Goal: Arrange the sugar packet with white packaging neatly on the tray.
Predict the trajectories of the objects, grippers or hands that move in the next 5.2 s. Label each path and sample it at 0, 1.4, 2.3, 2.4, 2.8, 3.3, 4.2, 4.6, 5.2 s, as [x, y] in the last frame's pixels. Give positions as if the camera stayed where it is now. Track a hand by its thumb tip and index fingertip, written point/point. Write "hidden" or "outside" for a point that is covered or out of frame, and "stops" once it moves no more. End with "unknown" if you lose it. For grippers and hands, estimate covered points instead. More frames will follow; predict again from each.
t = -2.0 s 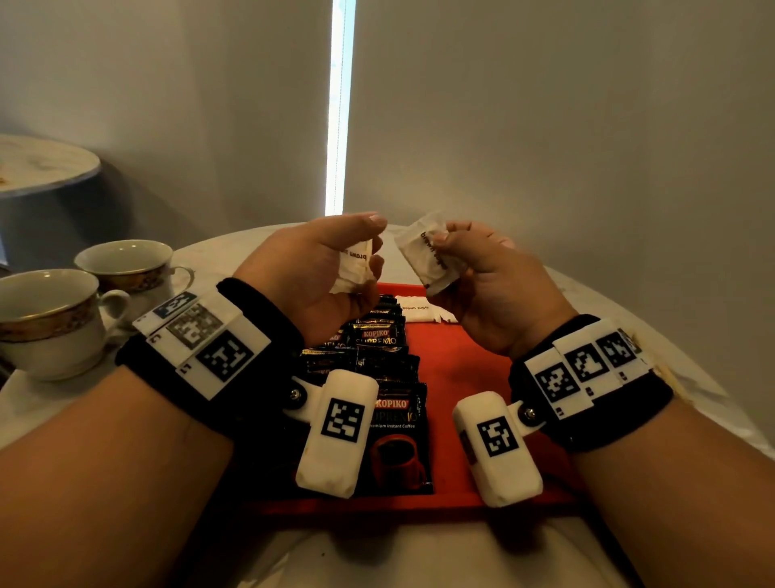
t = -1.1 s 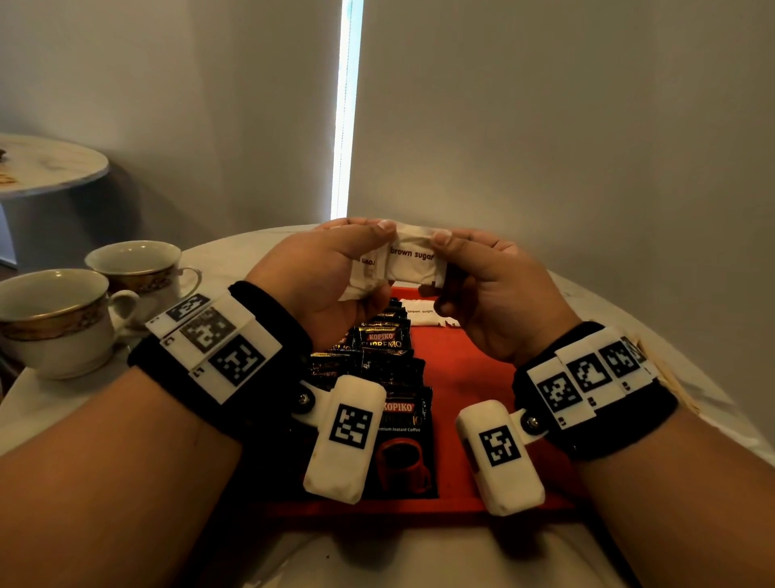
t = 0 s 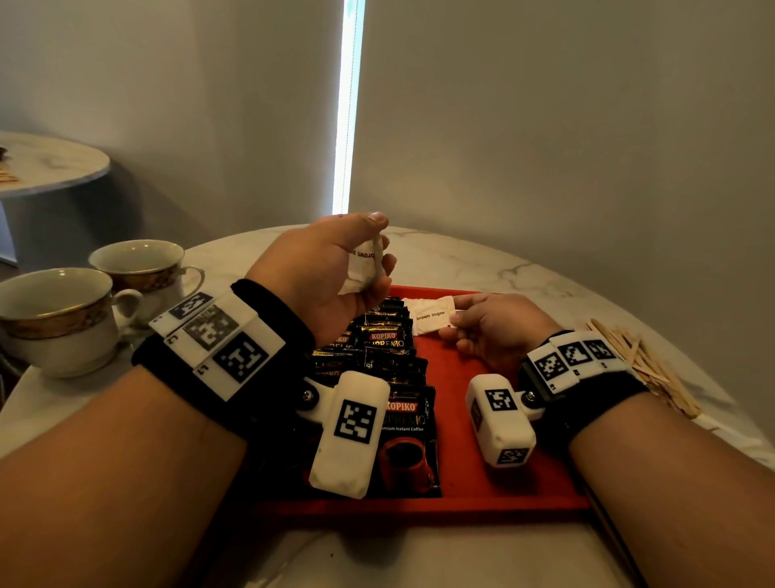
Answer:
bunch of white sugar packets: [362, 264] [367, 268] [375, 274] [372, 271] [378, 284] [372, 274] [362, 263] stops
white sugar packet: hidden [376, 256] [435, 231] [446, 238] [438, 261] [422, 253] [481, 311] [477, 318] [475, 321]
left hand: [386, 218]/[385, 227] [371, 248]/[407, 229] [394, 244]/[406, 233] [378, 250]/[400, 228] [419, 249]/[418, 244] [398, 230]/[400, 234] [388, 219]/[387, 228] [388, 221]/[387, 231] [381, 236]/[392, 228]
right hand: [455, 323]/[443, 310] [448, 290]/[440, 296] [432, 254]/[432, 248] [445, 246]/[447, 242] [432, 246]/[431, 244] [440, 238]/[435, 238] [495, 308]/[485, 306] stops

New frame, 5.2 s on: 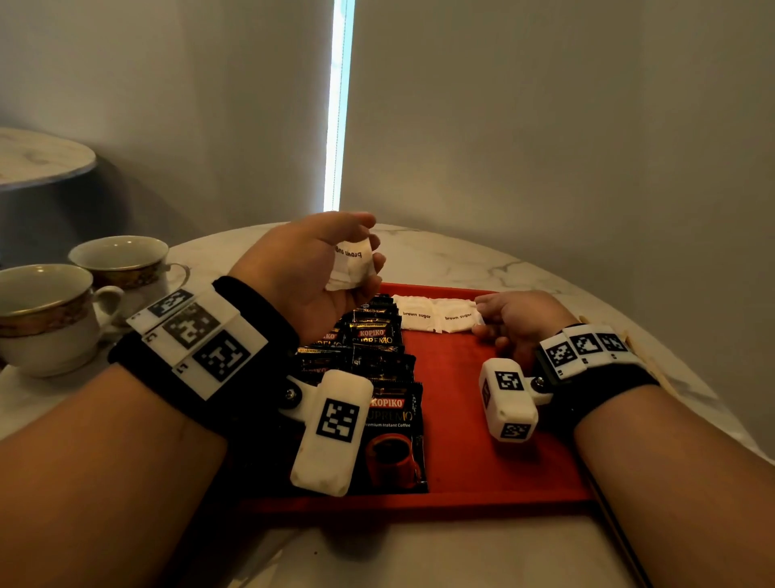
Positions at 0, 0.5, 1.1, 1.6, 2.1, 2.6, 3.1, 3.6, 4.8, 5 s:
bunch of white sugar packets: [349, 264] [351, 261] [365, 272] [362, 272] [363, 267] [360, 282] [357, 276] [354, 269] [348, 263] [348, 263]
white sugar packet: hidden [353, 256] [388, 239] [400, 224] [419, 226] [418, 255] [401, 249] [406, 248] [422, 317] [422, 319]
left hand: [368, 232]/[379, 224] [345, 244]/[374, 227] [375, 252]/[385, 228] [391, 243]/[386, 231] [371, 238]/[388, 224] [405, 236]/[404, 241] [383, 232]/[389, 234] [378, 223]/[385, 231] [363, 225]/[375, 219] [364, 225]/[376, 218]
right hand: [483, 309]/[471, 306] [482, 307]/[474, 308] [478, 263]/[474, 266] [419, 247]/[407, 249] [428, 242]/[415, 236] [417, 246]/[413, 235] [429, 237]/[427, 236] [430, 240]/[431, 236] [449, 325]/[439, 311] [447, 325]/[437, 311]

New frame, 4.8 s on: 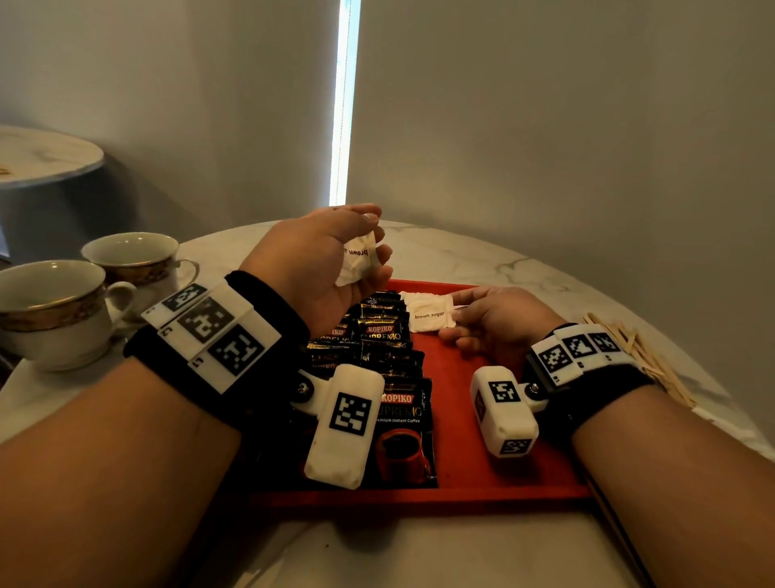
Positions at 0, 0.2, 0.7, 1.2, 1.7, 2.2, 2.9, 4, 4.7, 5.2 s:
bunch of white sugar packets: [357, 258] [357, 259] [357, 258] [357, 256] [363, 261] [365, 268] [372, 267] [369, 270] [363, 262] [364, 264]
white sugar packet: hidden hidden hidden hidden [374, 257] [405, 234] [464, 255] [445, 233] [480, 310] [475, 317]
left hand: [373, 220]/[385, 214] [373, 220]/[385, 213] [369, 222]/[386, 215] [365, 223]/[387, 217] [359, 250]/[392, 220] [392, 236]/[386, 221] [381, 240]/[402, 226] [397, 226]/[399, 232] [377, 224]/[394, 219] [377, 233]/[394, 223]
right hand: [457, 321]/[447, 307] [455, 321]/[445, 308] [455, 321]/[445, 308] [454, 314]/[448, 307] [453, 285]/[448, 288] [427, 245]/[410, 250] [453, 230]/[445, 232] [450, 231]/[446, 229] [481, 305]/[469, 299] [477, 306]/[472, 306]

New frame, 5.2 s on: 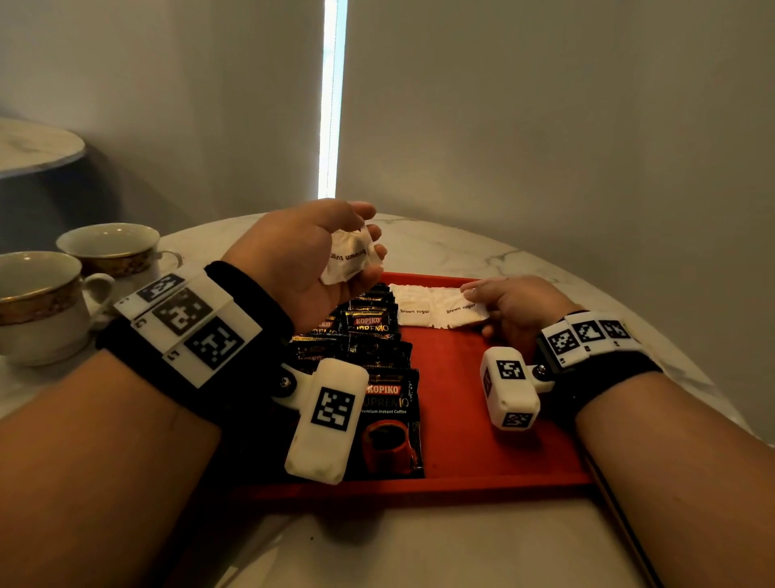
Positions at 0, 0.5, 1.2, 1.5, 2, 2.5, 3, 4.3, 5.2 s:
bunch of white sugar packets: [350, 256] [352, 259] [366, 255] [354, 254] hidden hidden hidden hidden hidden
white sugar packet: hidden hidden [371, 251] [393, 235] [392, 239] [421, 250] [407, 241] [423, 309] [421, 314]
left hand: [363, 225]/[380, 213] [347, 245]/[375, 211] [367, 251]/[383, 210] [394, 227]/[382, 206] [379, 206]/[377, 213] [411, 229]/[403, 231] [378, 217]/[388, 222] [351, 216]/[366, 207] [351, 224]/[369, 212]
right hand: [467, 299]/[461, 299] [472, 283]/[471, 289] [480, 256]/[475, 262] [449, 214]/[435, 235] [407, 252]/[404, 246] [408, 243]/[403, 229] [426, 224]/[408, 227] [438, 305]/[426, 304] [439, 302]/[428, 301]

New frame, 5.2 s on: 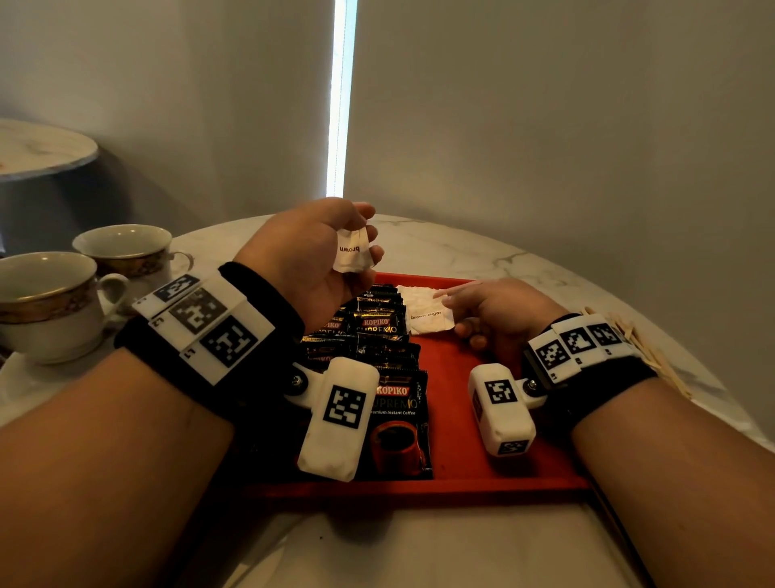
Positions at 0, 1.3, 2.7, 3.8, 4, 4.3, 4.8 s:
white sugar packet: [352, 250] [399, 219] [414, 224] [403, 242] [407, 244] [412, 244] [492, 278]
left hand: [360, 225]/[378, 214] [382, 212]/[392, 211] [391, 226]/[386, 220] [390, 213]/[386, 218] [389, 212]/[386, 221] [392, 216]/[389, 226] [385, 207]/[375, 219]
right hand: [447, 304]/[435, 303] [449, 216]/[434, 235] [425, 224]/[417, 224] [433, 219]/[414, 232] [432, 223]/[418, 235] [435, 226]/[428, 235] [499, 271]/[489, 277]

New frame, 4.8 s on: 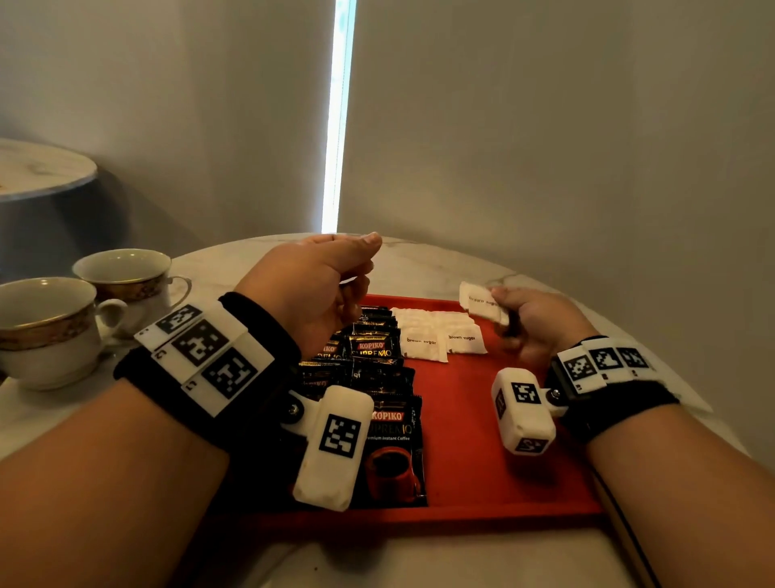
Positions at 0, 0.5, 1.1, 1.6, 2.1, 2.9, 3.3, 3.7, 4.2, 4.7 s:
white sugar packet: [483, 303] [467, 341] [465, 346] stops
left hand: [381, 236]/[371, 247] [380, 234]/[366, 245] [379, 234]/[368, 244] [380, 236]/[368, 244] [379, 235]/[366, 244] [381, 237]/[367, 247] [382, 235]/[369, 247] [382, 236]/[369, 248] [381, 234]/[368, 244] [397, 232]/[386, 241]
right hand: [491, 294]/[481, 300] [474, 328]/[468, 332] [474, 333]/[470, 335] [475, 312]/[478, 327] [454, 307]/[453, 332] [433, 306]/[433, 334] [465, 295]/[461, 326] [462, 294]/[459, 328] [458, 296]/[454, 334] [540, 297]/[529, 301]

